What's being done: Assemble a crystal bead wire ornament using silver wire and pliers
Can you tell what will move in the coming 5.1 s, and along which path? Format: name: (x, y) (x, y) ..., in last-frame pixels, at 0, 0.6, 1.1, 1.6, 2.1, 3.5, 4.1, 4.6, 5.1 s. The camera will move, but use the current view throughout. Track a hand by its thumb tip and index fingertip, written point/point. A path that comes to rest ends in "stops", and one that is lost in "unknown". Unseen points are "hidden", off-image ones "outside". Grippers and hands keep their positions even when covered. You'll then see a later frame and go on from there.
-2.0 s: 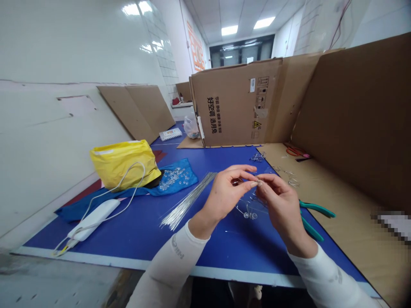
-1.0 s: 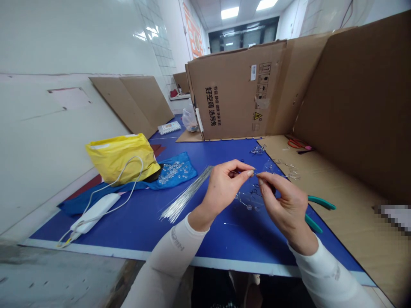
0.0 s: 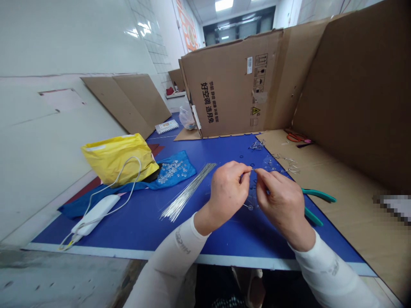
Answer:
silver wire ornament with crystal beads: (251, 193) (249, 189) (251, 183) (249, 179) (248, 179) (244, 178) stops
green-handled pliers: (310, 202) (310, 202) (310, 202) (300, 195) (310, 189) (272, 184) (267, 183) (266, 183) (281, 185)
left hand: (247, 172)/(254, 173) (251, 170)/(253, 167) (250, 165)/(248, 166) (246, 163)/(244, 163) (246, 164)/(246, 166) (243, 163)/(243, 167) (243, 162)/(243, 166) (241, 162)/(242, 167) (242, 160)/(241, 163)
right hand: (261, 179)/(254, 177) (260, 174)/(254, 171) (264, 176)/(258, 168) (302, 207)/(302, 191) (307, 194)/(308, 183) (296, 196)/(279, 172) (291, 194)/(274, 172) (287, 193)/(271, 172) (288, 194)/(282, 168)

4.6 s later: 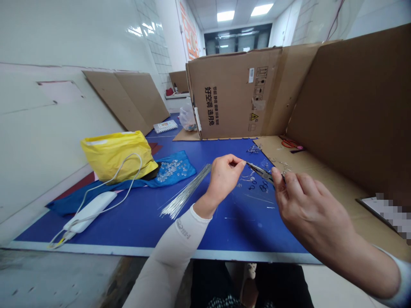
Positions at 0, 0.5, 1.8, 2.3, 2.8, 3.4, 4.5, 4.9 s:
silver wire ornament with crystal beads: (247, 177) (246, 176) (252, 188) (251, 190) (248, 186) (249, 188) (242, 177) (241, 178)
green-handled pliers: (271, 178) (283, 181) hidden hidden (301, 191) (300, 191) (305, 186) (283, 183)
left hand: (244, 162)/(244, 166) (245, 160)/(244, 163) (254, 180)/(255, 187) (254, 181)/(255, 187) (253, 175)/(250, 179) (255, 179)/(253, 183) (245, 161)/(239, 164) (247, 162)/(241, 166)
right hand: (287, 189)/(272, 171) (286, 191)/(282, 168) unknown

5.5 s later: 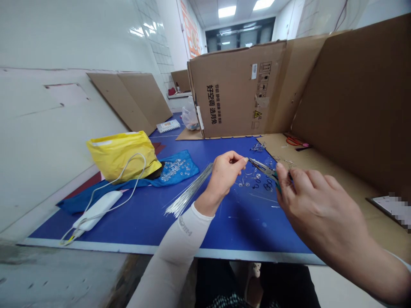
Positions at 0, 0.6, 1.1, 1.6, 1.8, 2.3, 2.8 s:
silver wire ornament with crystal beads: (246, 175) (245, 175) (245, 174) (245, 172) (246, 173) (248, 176) (246, 184)
green-handled pliers: (275, 175) (271, 175) (283, 176) (311, 190) (310, 191) (318, 195) (318, 195)
left hand: (248, 158)/(245, 164) (247, 157)/(243, 163) (247, 156)/(243, 162) (246, 154)/(242, 159) (248, 154)/(243, 159) (251, 155)/(250, 163) (247, 169)/(244, 171)
right hand: (286, 187)/(279, 166) (283, 186)/(272, 168) (286, 186)/(286, 162) (306, 193)/(313, 194) (305, 193)/(310, 189) (257, 171)/(254, 159) (256, 173)/(250, 167)

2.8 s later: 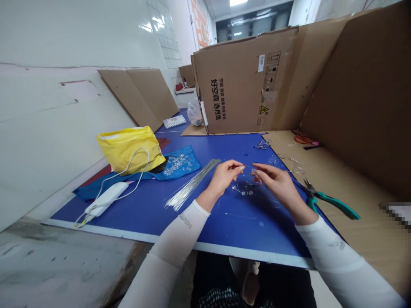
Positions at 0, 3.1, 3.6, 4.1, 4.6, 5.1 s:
silver wire ornament with crystal beads: (245, 182) (257, 178) (258, 178) (261, 178) (260, 176) (258, 176)
right hand: (255, 172)/(251, 165) (272, 164)/(267, 168) (273, 163)/(267, 167) (276, 163)/(269, 166) (278, 162)/(270, 163) (273, 163)/(266, 165)

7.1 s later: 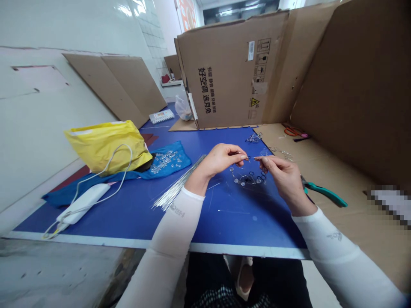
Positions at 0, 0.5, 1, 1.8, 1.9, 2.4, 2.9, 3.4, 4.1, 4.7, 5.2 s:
silver wire ornament with crystal beads: (247, 172) (247, 174) (246, 174) (245, 178) (245, 178) (243, 178) (246, 175) (245, 182) (245, 175) (243, 176) (244, 180)
left hand: (245, 157)/(247, 160) (245, 156)/(250, 160) (246, 159)/(247, 160) (246, 163)/(246, 166) (246, 163)/(246, 166) (243, 163)/(247, 164) (242, 162)/(245, 163) (246, 167)/(246, 170) (241, 160)/(242, 163) (241, 161)/(242, 163) (245, 164)/(245, 167)
right hand: (261, 159)/(256, 162) (260, 159)/(255, 163) (260, 158)/(256, 162) (256, 163)/(253, 166) (256, 163)/(253, 167) (256, 163)/(252, 167) (260, 161)/(259, 162) (257, 167)/(257, 169) (261, 161)/(259, 162) stops

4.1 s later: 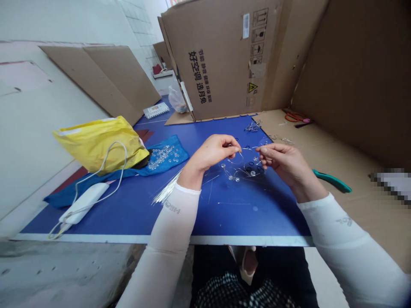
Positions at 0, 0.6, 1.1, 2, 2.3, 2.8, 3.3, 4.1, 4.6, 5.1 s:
left hand: (238, 151)/(240, 153) (238, 151)/(240, 153) (242, 155)/(243, 158) (243, 155)/(245, 159) (243, 152)/(246, 158) (248, 152)/(244, 153) (251, 150)/(245, 154) (248, 151)/(245, 156) (246, 152)/(245, 157) (244, 153)/(245, 156)
right hand: (260, 150)/(258, 151) (261, 151)/(259, 152) (259, 151)/(258, 152) (257, 154)/(255, 155) (257, 154)/(254, 155) (256, 156)/(255, 158) (256, 158)/(252, 159) (256, 157)/(254, 159) (256, 156)/(258, 161) (259, 152)/(259, 154)

